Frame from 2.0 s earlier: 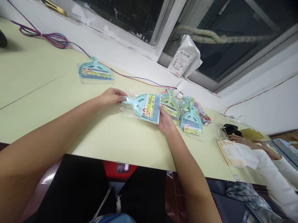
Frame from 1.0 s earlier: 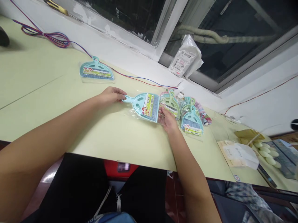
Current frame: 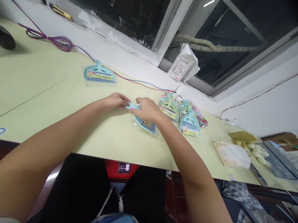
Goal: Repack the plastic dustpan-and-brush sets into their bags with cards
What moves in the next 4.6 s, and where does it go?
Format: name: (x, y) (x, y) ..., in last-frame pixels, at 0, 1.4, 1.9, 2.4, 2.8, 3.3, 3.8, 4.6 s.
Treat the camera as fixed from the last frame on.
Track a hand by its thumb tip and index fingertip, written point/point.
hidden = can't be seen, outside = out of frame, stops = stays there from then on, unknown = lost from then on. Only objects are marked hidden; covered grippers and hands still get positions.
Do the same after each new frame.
bagged teal dustpan-and-brush set: (145, 121) (172, 115) (168, 116) (170, 114) stops
teal plastic dustpan: (99, 74) (99, 74) (99, 74) (99, 74) (99, 74) (100, 74) (108, 88) (121, 112)
small teal brush with blue bristles: (99, 72) (99, 72) (99, 72) (99, 72) (99, 72) (100, 72) (107, 86) (119, 110)
colorful printed label card: (100, 76) (100, 76) (100, 76) (100, 76) (100, 76) (101, 76) (110, 89) (127, 114)
clear plastic bag: (100, 76) (100, 76) (100, 76) (100, 76) (100, 76) (101, 75) (108, 88) (121, 112)
left hand: (131, 106)/(131, 104) (135, 105)/(132, 106) (135, 105)/(132, 106) (135, 104)/(132, 106) (114, 87)/(113, 82) (93, 84)/(89, 82) unknown
right hand: (131, 111)/(136, 106) (168, 103)/(175, 102) (167, 104)/(174, 102) (153, 101)/(153, 104) (139, 115)/(139, 117) (139, 115)/(138, 118) (140, 113)/(139, 116) (134, 117)/(130, 115)

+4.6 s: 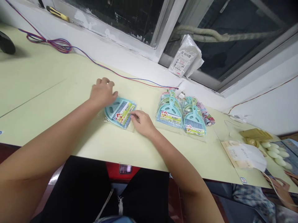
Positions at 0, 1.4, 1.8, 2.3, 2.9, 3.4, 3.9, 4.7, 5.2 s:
teal plastic dustpan: (120, 112) (124, 110) (129, 111) (131, 111) (135, 109) (144, 104) (145, 103) (144, 104) (142, 105)
small teal brush with blue bristles: (118, 110) (122, 109) (127, 109) (129, 110) (134, 107) (143, 102) (143, 101) (142, 102) (141, 103)
colorful printed label card: (124, 113) (129, 112) (134, 113) (137, 114) (140, 111) (149, 107) (150, 106) (150, 107) (148, 108)
clear plastic bag: (119, 112) (121, 110) (123, 110) (121, 108) (111, 101) (116, 101) (109, 98) (116, 102) (115, 102)
left hand: (119, 94)/(114, 89) (117, 95)/(112, 100) (119, 95)/(115, 100) (118, 92)/(115, 98) (103, 87)/(98, 84) (115, 97)/(113, 89) (101, 72)/(103, 67) (119, 95)/(117, 89) (118, 93)/(116, 87)
right hand: (132, 116)/(129, 115) (139, 110)/(141, 110) (136, 111)/(139, 110) (137, 113)/(140, 110) (142, 111)/(146, 108) (149, 107)/(155, 104) (150, 106)/(155, 104) (149, 107)/(154, 106) (148, 107)/(153, 106)

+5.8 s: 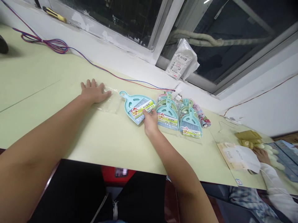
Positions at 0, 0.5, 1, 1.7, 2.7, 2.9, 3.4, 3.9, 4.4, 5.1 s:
teal plastic dustpan: (138, 107) (139, 107) (138, 108) (135, 105) (115, 85) (117, 86) (119, 88) (119, 89) (125, 103) (128, 118)
small teal brush with blue bristles: (137, 105) (137, 105) (137, 106) (134, 103) (114, 85) (116, 85) (118, 88) (118, 89) (124, 101) (129, 116)
colorful printed label card: (142, 110) (142, 110) (142, 110) (142, 109) (138, 107) (137, 107) (140, 105) (142, 104) (138, 103) (138, 103)
clear plastic bag: (108, 101) (104, 97) (103, 92) (90, 89) stops
left hand: (111, 93)/(103, 84) (105, 90)/(91, 82) (105, 89)/(93, 82) (121, 85)/(120, 89) (101, 77)/(102, 79) (102, 77)/(103, 79) (106, 79)/(107, 81) (107, 80)/(106, 82) (118, 88)/(116, 90) (135, 99)/(135, 102)

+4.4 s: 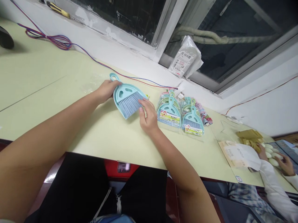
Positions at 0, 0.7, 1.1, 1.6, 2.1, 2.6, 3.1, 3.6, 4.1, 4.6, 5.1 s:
teal plastic dustpan: (129, 100) (132, 114) (133, 121) (132, 126) (134, 126) (130, 115) (117, 110) (112, 110) (115, 112) stops
small teal brush with blue bristles: (128, 98) (134, 112) (136, 119) (140, 121) (142, 120) (153, 115) (148, 117) (144, 122) (140, 122) stops
left hand: (122, 85)/(120, 87) (139, 95)/(139, 99) (143, 101)/(143, 104) (143, 104)/(142, 108) (144, 104)/(141, 110) (134, 99)/(132, 100) (118, 96)/(119, 92) (120, 94)/(118, 88) (121, 94)/(121, 90) (119, 87)/(119, 88) (119, 88)/(119, 89)
right hand: (142, 109)/(137, 101) (135, 108)/(136, 107) (137, 110)/(140, 108) (138, 111)/(143, 111) (138, 111)/(144, 112) (149, 107)/(151, 107) (149, 109)/(151, 109) (145, 116)/(147, 115) (144, 115)/(145, 116) (146, 109)/(144, 111) (151, 112)/(144, 113)

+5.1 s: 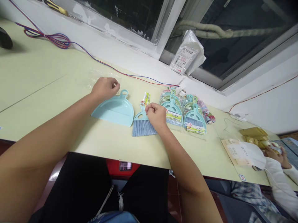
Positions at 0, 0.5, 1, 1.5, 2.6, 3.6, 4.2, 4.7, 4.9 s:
left hand: (119, 86)/(119, 87) (119, 87)/(119, 88) (119, 87)/(119, 89) (120, 85)/(119, 88) (124, 88)/(124, 90) (123, 88)/(122, 91) (121, 90)/(117, 94) (122, 95)/(115, 96) (122, 96)/(114, 97)
right hand: (152, 111)/(145, 111) (152, 111)/(145, 111) (153, 111)/(146, 111) (152, 109)/(149, 108) (143, 113)/(142, 111) (143, 116)/(146, 111) (146, 111)/(149, 106) stops

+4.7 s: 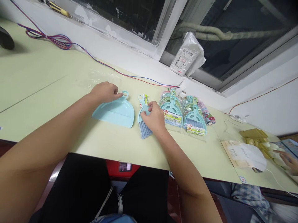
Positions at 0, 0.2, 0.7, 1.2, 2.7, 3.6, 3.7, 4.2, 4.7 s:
teal plastic dustpan: (115, 112) (115, 112) (118, 112) (120, 114) (137, 129) (133, 120) (130, 117) (118, 97) (118, 96)
small teal brush with blue bristles: (143, 120) (143, 120) (143, 120) (142, 120) (134, 126) (132, 117) (129, 114) (116, 93) (117, 93)
colorful printed label card: (146, 100) (146, 100) (146, 100) (146, 100) (146, 100) (146, 100) (146, 100) (141, 104) (141, 103)
left hand: (123, 95)/(115, 97) (123, 96)/(115, 98) (123, 97)/(116, 99) (122, 97)/(116, 101) (135, 104)/(133, 109) (131, 105)/(130, 105) (126, 100)/(125, 101) (107, 77)/(108, 79) (107, 76)/(107, 78)
right hand: (146, 112)/(148, 106) (146, 112)/(148, 105) (145, 112)/(147, 106) (145, 112)/(147, 105) (136, 117)/(137, 113) (145, 108)/(143, 106) (149, 106)/(146, 101) (138, 114)/(137, 112) (143, 109)/(141, 110)

